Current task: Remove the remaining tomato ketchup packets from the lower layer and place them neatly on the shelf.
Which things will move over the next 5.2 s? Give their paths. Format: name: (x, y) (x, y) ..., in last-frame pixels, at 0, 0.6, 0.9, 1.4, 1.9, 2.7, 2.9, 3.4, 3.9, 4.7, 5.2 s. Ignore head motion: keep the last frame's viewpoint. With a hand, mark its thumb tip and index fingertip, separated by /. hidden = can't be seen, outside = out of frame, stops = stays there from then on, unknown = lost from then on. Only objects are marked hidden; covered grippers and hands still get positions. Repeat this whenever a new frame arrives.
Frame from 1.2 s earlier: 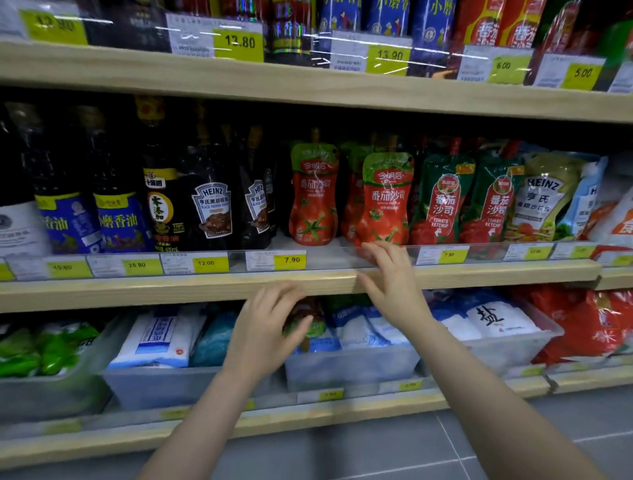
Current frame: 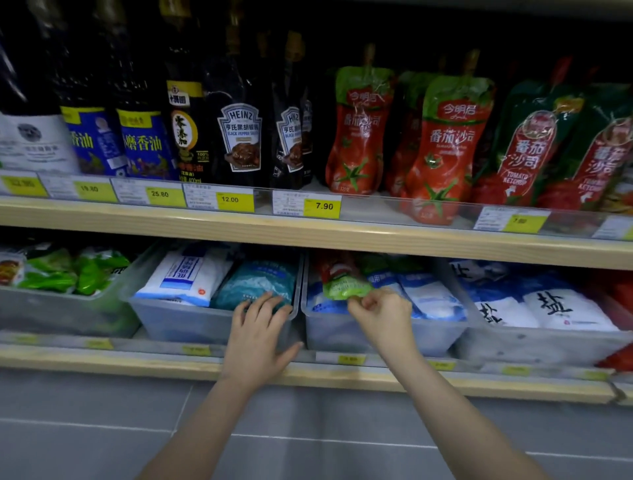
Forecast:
red ketchup pouch with green top: (341, 277) (338, 288) (355, 284) (374, 274) (401, 212) (364, 141) (364, 139) (367, 136) (364, 140) (374, 129) (380, 138)
left hand: (298, 342)/(285, 310) (342, 341)/(340, 297) (347, 321)/(338, 271) (369, 305)/(366, 287) (344, 227)/(325, 195) (341, 239)/(313, 194) (343, 231)/(313, 194) (386, 182)/(328, 141) (378, 177)/(328, 164) (401, 172)/(336, 140) (547, 173)/(496, 130)
right hand: (353, 303)/(363, 315) (350, 333)/(341, 296) (371, 284)/(365, 268) (384, 259)/(392, 233) (387, 236)/(397, 214) (357, 156)/(364, 139) (357, 161)/(366, 142) (450, 175)/(488, 153) (427, 176)/(469, 161) (437, 175)/(484, 151) (581, 186)/outside

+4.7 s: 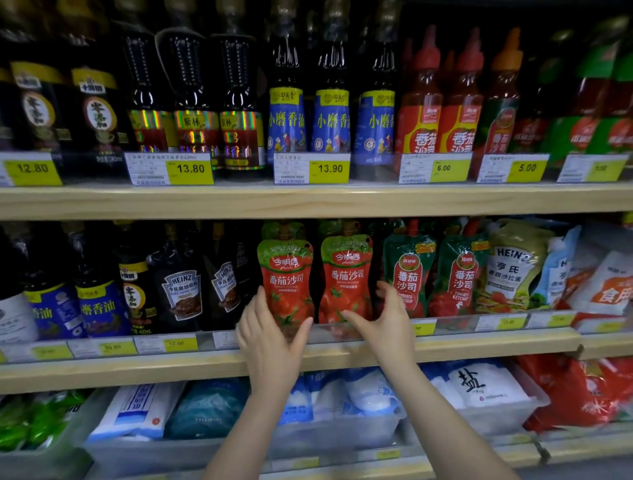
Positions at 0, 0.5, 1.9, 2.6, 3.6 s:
left hand: (311, 313)/(261, 289) (423, 296)/(381, 267) (306, 307)/(258, 283) (305, 297)/(262, 271) (356, 306)/(320, 284)
right hand: (341, 309)/(377, 281) (450, 301)/(488, 276) (337, 306)/(360, 282) (335, 306)/(357, 285) (388, 293)/(414, 282)

